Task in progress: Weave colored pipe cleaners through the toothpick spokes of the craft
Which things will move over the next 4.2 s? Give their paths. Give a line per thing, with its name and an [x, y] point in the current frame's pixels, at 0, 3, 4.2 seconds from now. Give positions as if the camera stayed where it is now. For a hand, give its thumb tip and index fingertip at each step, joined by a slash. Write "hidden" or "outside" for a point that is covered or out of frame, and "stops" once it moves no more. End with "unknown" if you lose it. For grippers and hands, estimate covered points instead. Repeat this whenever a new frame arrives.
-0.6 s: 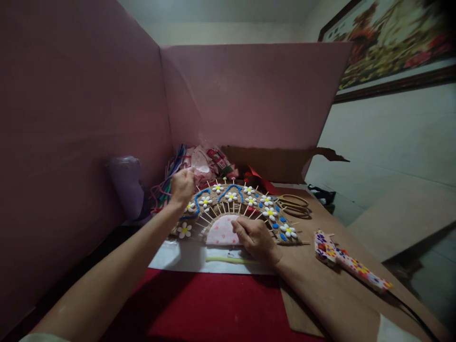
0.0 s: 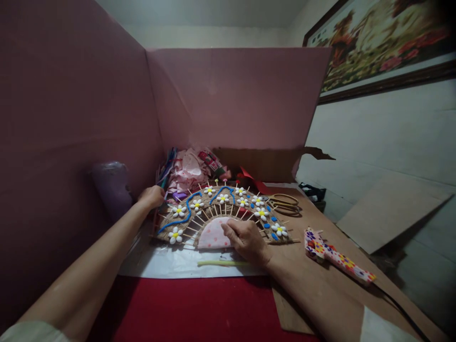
light blue pipe cleaner: hidden [156, 171] [169, 164]
left hand: [162, 202]/[167, 200] [157, 147]/[162, 149] [176, 146]/[180, 137]

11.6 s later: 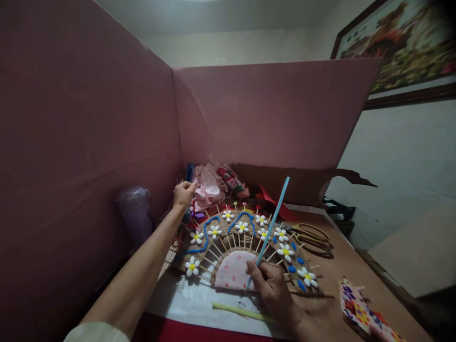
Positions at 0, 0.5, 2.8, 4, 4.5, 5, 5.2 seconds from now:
left hand: [196, 186]/[195, 190] [191, 199]/[187, 197] [182, 198]/[178, 195] unknown

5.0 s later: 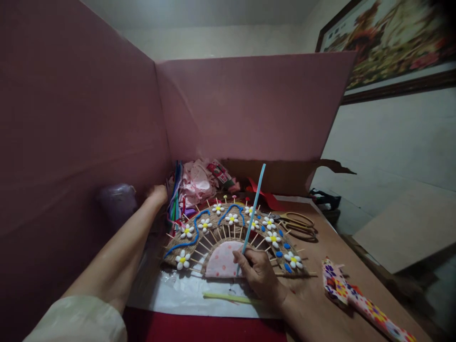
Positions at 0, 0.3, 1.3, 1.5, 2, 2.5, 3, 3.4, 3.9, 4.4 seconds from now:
light blue pipe cleaner: [252, 218] [255, 216] [292, 230] [310, 214] [280, 192] [286, 201] [284, 208] [266, 213] [271, 211] [275, 208]
right hand: [236, 252]/[235, 266] [241, 247]/[237, 264] [249, 244]/[250, 256] [253, 237]/[259, 253] [248, 241]/[253, 251] [245, 242]/[245, 245] [247, 241]/[247, 248] [244, 245]/[246, 251] stops

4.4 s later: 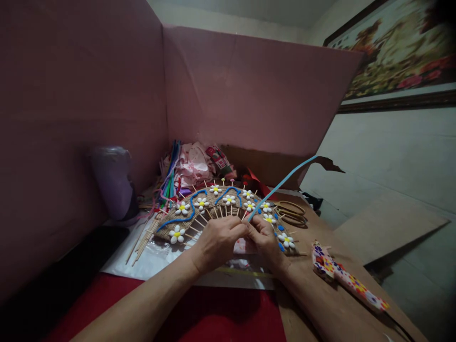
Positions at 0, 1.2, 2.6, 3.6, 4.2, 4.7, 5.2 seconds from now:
light blue pipe cleaner: [279, 185] [353, 184] [321, 177] [368, 228] [278, 292] [317, 294] [332, 291]
left hand: [241, 234]/[245, 237] [254, 228]/[249, 233] [251, 225]/[250, 234] [247, 224]/[242, 235] [243, 219]/[237, 223] [248, 223]/[241, 225] [246, 224]/[238, 229]

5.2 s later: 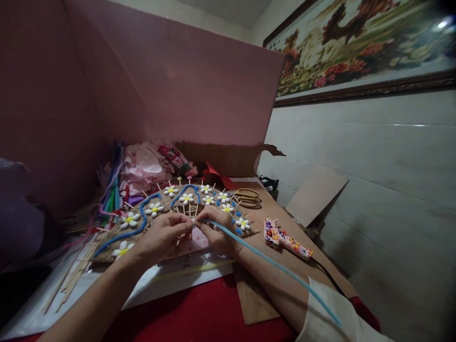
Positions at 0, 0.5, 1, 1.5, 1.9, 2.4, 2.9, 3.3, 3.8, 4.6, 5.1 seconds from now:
light blue pipe cleaner: [271, 261] [228, 277] [246, 264] [265, 256] [261, 224] [219, 266] [237, 262] [253, 267] [226, 270] [234, 288] [240, 280]
left hand: [197, 223]/[192, 230] [195, 222]/[190, 227] [197, 219]/[191, 229] [196, 220]/[189, 234] [196, 222]/[189, 236] [195, 218]/[191, 226] [197, 215]/[192, 226] [199, 219]/[191, 228] [194, 219]/[189, 227] [196, 218]/[192, 223] [195, 214]/[189, 224]

